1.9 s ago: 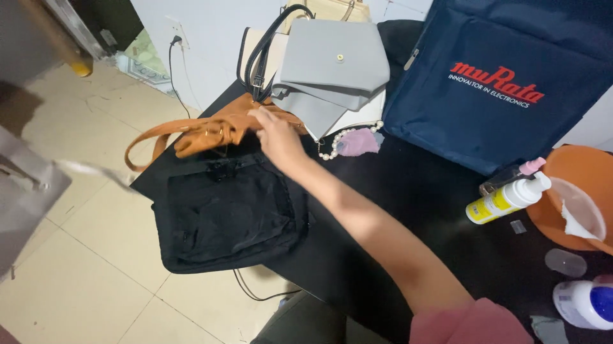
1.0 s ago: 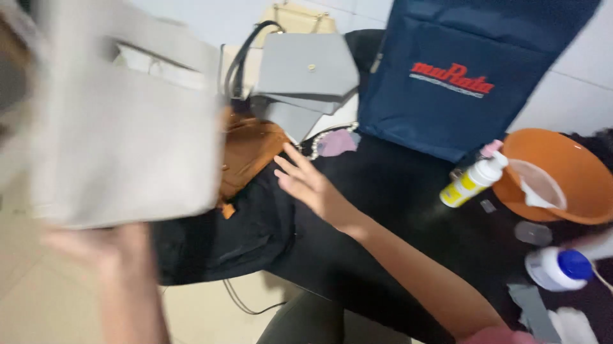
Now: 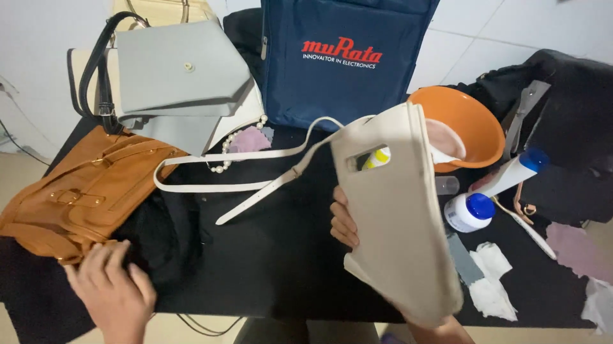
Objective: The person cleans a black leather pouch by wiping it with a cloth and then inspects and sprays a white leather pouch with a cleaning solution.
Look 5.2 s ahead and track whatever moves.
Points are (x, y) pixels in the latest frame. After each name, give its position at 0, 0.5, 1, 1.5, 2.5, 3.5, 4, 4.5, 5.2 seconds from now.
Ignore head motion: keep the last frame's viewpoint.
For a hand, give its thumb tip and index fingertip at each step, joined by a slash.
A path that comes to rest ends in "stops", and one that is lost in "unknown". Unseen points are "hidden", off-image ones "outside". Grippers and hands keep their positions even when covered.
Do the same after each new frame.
white leather pouch with straps: (397, 210) (336, 216) (365, 245) (274, 259) (267, 192) (316, 222) (356, 248) (321, 231) (305, 235)
left hand: (131, 264)/(125, 246) (204, 240)/(175, 214) (315, 253)/(316, 227) (223, 231)/(220, 222) (219, 178)/(220, 176) (272, 225)/(274, 219) (307, 238)/(306, 230) (314, 243)/(259, 228) (345, 277)/(331, 247)
right hand: (373, 196)/(357, 206) (390, 214)/(382, 225) (452, 213)/(388, 227) (324, 195)/(315, 205) (340, 216)/(333, 182) (398, 232)/(364, 212) (371, 268)/(361, 247) (378, 243)/(362, 224) (337, 253)/(334, 233)

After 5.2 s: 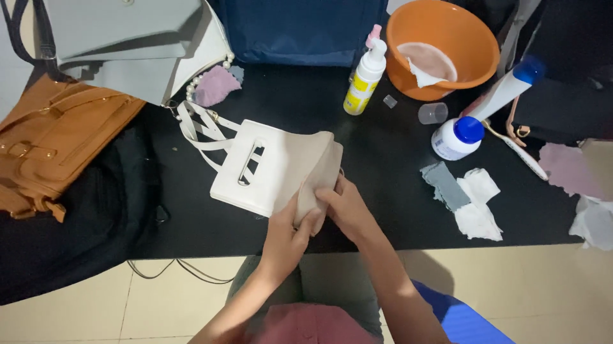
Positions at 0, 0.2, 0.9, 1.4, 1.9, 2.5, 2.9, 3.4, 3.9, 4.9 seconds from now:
white leather pouch with straps: (280, 174) (280, 177) (287, 173) (284, 174) (302, 182) (301, 179) (304, 178) (305, 166) (306, 167) (259, 175)
left hand: (320, 210)/(307, 183) (315, 208)/(309, 185) (309, 221)/(316, 195) (306, 225)/(316, 189) (316, 242)/(315, 217) (315, 250)/(313, 219) (314, 254)/(318, 228) (282, 209)/(293, 207) (282, 216)/(290, 205) (202, 177)/(195, 212)
right hand: (315, 191)/(314, 172) (318, 192)/(317, 176) (342, 174)/(336, 173) (337, 183)/(337, 168) (357, 209)/(355, 216) (353, 203)/(352, 203) (357, 196)/(358, 214) (354, 189)/(350, 195) (348, 204)/(330, 212) (509, 156)/(480, 171)

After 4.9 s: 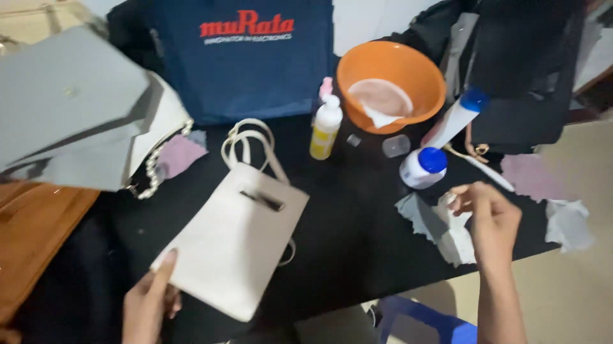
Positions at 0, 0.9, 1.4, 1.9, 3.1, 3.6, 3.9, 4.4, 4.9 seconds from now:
white leather pouch with straps: (235, 239) (237, 227) (237, 226) (239, 226) (240, 232) (242, 236) stops
clear spray bottle with pink nozzle: (323, 98) (332, 64) (423, 115) (367, 195) (303, 244) (258, 228) (253, 231) (255, 228) (259, 229)
left hand: (173, 256)/(171, 296) (164, 237)/(182, 251) (162, 238)/(175, 268) (164, 238)/(182, 266) (190, 245)/(187, 233) (194, 252)/(190, 234) stops
right hand: (471, 186)/(449, 202) (350, 47)/(353, 48) (465, 78)/(445, 82) (371, 185)/(393, 169) (283, 244)/(283, 192) (247, 238)/(224, 214) (242, 241)/(221, 221) (237, 240)/(222, 213) (244, 237)/(227, 216)

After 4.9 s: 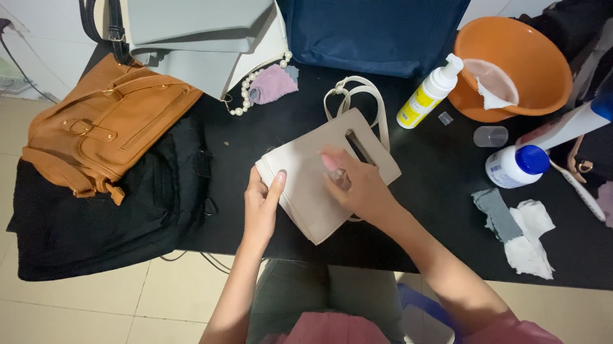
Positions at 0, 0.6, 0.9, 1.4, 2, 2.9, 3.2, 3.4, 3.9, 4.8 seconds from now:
clear spray bottle with pink nozzle: (339, 175) (345, 181) (373, 160) (376, 165) (361, 209) (370, 244) (390, 224) (404, 214) (408, 199) (384, 175)
right hand: (329, 175)/(321, 151) (336, 186)/(324, 163) (360, 163)/(355, 136) (358, 171)/(359, 135) (343, 210)/(339, 186) (348, 243)/(347, 219) (369, 223)/(372, 200) (384, 213)/(391, 186) (388, 196)/(394, 172) (363, 175)/(364, 161)

